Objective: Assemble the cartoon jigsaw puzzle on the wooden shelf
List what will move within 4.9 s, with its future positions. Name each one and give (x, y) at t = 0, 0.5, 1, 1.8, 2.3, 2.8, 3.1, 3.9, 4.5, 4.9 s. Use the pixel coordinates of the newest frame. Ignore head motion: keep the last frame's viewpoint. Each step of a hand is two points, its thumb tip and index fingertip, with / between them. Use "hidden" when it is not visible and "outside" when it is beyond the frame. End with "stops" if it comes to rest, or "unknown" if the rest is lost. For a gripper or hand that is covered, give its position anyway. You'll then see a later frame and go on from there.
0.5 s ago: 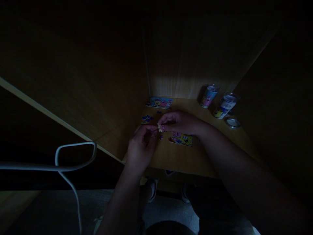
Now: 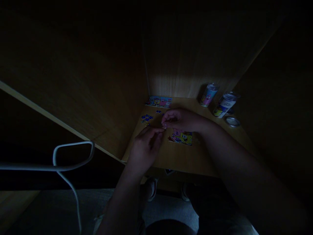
yellow jigsaw piece: (165, 127) (168, 125) (171, 121) hidden hidden hidden hidden hidden hidden hidden
left hand: (161, 135)/(165, 132) (173, 147)/(179, 145) (170, 143)/(172, 146) (147, 140)/(155, 130) (161, 137)/(160, 135) (160, 138)/(160, 138) (158, 135)/(158, 135) stops
right hand: (163, 126)/(162, 126) (166, 123)/(165, 124) (171, 119)/(169, 118) (168, 122)/(165, 123) (166, 125)/(166, 126) (165, 131)/(165, 129) (161, 130)/(163, 132) (159, 131)/(159, 133) stops

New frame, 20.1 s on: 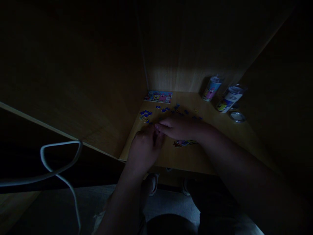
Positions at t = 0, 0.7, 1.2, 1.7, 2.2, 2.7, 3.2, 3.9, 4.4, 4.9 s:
right hand: (153, 129)/(160, 136) (154, 126)/(160, 134) (154, 126)/(162, 134) (155, 127)/(161, 134) (156, 127)/(161, 134) (155, 127)/(160, 134) (156, 128)/(159, 135) (157, 128)/(159, 136) (158, 129)/(161, 136) (158, 124)/(164, 131)

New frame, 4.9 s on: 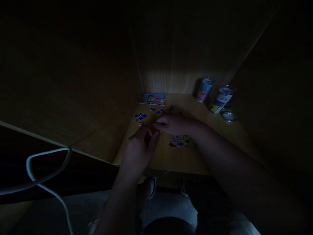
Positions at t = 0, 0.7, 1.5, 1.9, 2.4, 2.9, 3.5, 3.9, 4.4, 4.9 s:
pink and blue jigsaw piece: (154, 130) (155, 128) (155, 127) (155, 128) (159, 130) (159, 131) (166, 117) (166, 125) hidden hidden
dark blue jigsaw piece: hidden hidden hidden hidden hidden hidden (159, 128) (159, 128) (158, 128) (168, 136)
left hand: (157, 134)/(153, 139) (152, 131)/(151, 131) (152, 132)/(152, 129) (154, 132)/(154, 131) (158, 135)/(158, 134) (159, 136)/(158, 136) outside unknown
right hand: (153, 127)/(160, 133) (149, 123)/(159, 129) (152, 110)/(156, 123) (156, 111)/(160, 119) (161, 132)/(163, 132) (160, 131)/(162, 132) (165, 118)/(169, 119) (166, 125)/(169, 126) (160, 130)/(159, 129) (168, 137)/(173, 137)

